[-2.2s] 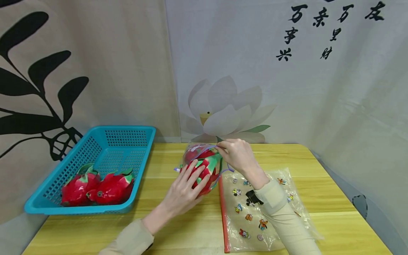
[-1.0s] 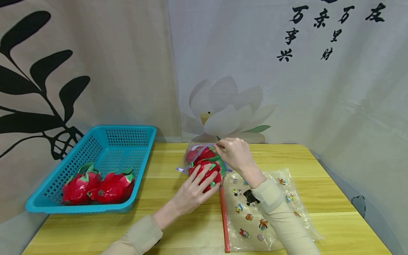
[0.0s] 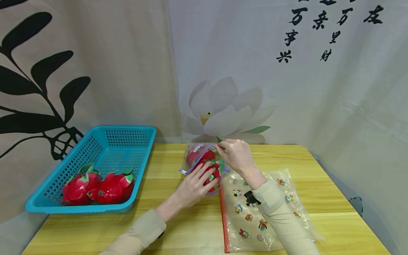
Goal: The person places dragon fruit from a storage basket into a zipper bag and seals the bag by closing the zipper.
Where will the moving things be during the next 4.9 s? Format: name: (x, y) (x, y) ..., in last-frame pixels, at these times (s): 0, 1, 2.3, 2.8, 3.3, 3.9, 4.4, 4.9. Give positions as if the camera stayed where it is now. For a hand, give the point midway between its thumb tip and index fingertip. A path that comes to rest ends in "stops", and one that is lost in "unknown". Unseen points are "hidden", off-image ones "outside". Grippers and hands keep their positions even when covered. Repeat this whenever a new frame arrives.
patterned bag with purple zipper: (203, 160) (204, 163) (205, 165) (207, 165) (211, 165) (212, 165) (211, 162) (211, 154)
red dragon fruit: (208, 174) (211, 174) (213, 173) (213, 173) (213, 173) (213, 173) (216, 168) (215, 157)
left hand: (210, 183) (205, 184) (191, 172) (186, 171) (188, 169) (187, 171) (183, 162) (173, 154)
right hand: (213, 147) (214, 149) (215, 146) (221, 154) (227, 179) (234, 181) (234, 168) (242, 156)

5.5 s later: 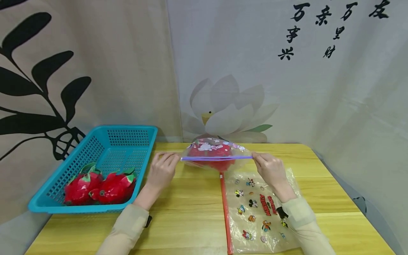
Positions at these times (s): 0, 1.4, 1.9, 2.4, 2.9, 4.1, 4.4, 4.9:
patterned bag with purple zipper: (214, 153) (217, 159) stops
red dragon fruit: (219, 157) (224, 166) stops
left hand: (174, 157) (184, 169) (181, 170) (181, 172) (180, 173) stops
right hand: (248, 156) (191, 172) (184, 170) (188, 172) (199, 172) (232, 175) (246, 174) (251, 173)

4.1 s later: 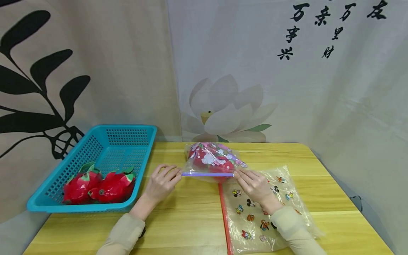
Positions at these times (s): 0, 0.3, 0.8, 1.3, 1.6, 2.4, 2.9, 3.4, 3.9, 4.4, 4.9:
patterned bag with purple zipper: (214, 161) (214, 160) (215, 161) (212, 161) (211, 160) (213, 157) (229, 154) (251, 154) (273, 153) (294, 153) (304, 156)
left hand: (177, 172) (176, 171) (176, 172) (176, 172) (162, 167) (145, 170) stops
right hand: (231, 175) (245, 173) (250, 172) (224, 173) (209, 174) (210, 167) (227, 161) (251, 159) (274, 158) (297, 157) (303, 164)

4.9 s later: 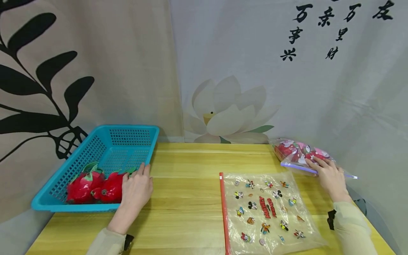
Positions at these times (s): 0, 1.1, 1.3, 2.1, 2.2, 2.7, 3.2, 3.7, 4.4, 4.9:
cartoon bag with red zipper: (266, 212) (266, 212) (267, 212) (239, 194) (234, 189) (209, 175) (211, 174) (211, 171) (210, 162) (210, 160)
left hand: (147, 170) (146, 171) (147, 171) (147, 171) (147, 171) (147, 171) (147, 171) (147, 171) (147, 171) (170, 170)
right hand: (306, 166) (229, 187) (220, 199) (203, 207) (202, 207) (198, 204) (213, 199) (214, 185) (215, 164) (214, 161)

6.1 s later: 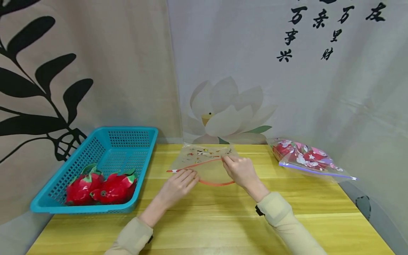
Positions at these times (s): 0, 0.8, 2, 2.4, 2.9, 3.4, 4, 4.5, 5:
left hand: (191, 176) (194, 188) (186, 184) (188, 184) (190, 184) (187, 183) (147, 168) (129, 180) (129, 186)
right hand: (218, 159) (220, 147) (226, 151) stops

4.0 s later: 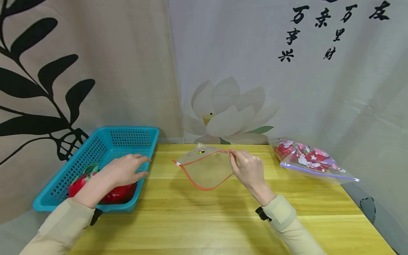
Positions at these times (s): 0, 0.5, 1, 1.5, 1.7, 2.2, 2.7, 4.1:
red dragon fruit: (118, 191) (118, 191) (118, 188) (119, 186) (122, 181) (126, 169) (133, 166) (181, 186)
left hand: (147, 168) (130, 180) (130, 186) (130, 184) (131, 181) (132, 172) (137, 172) (183, 200)

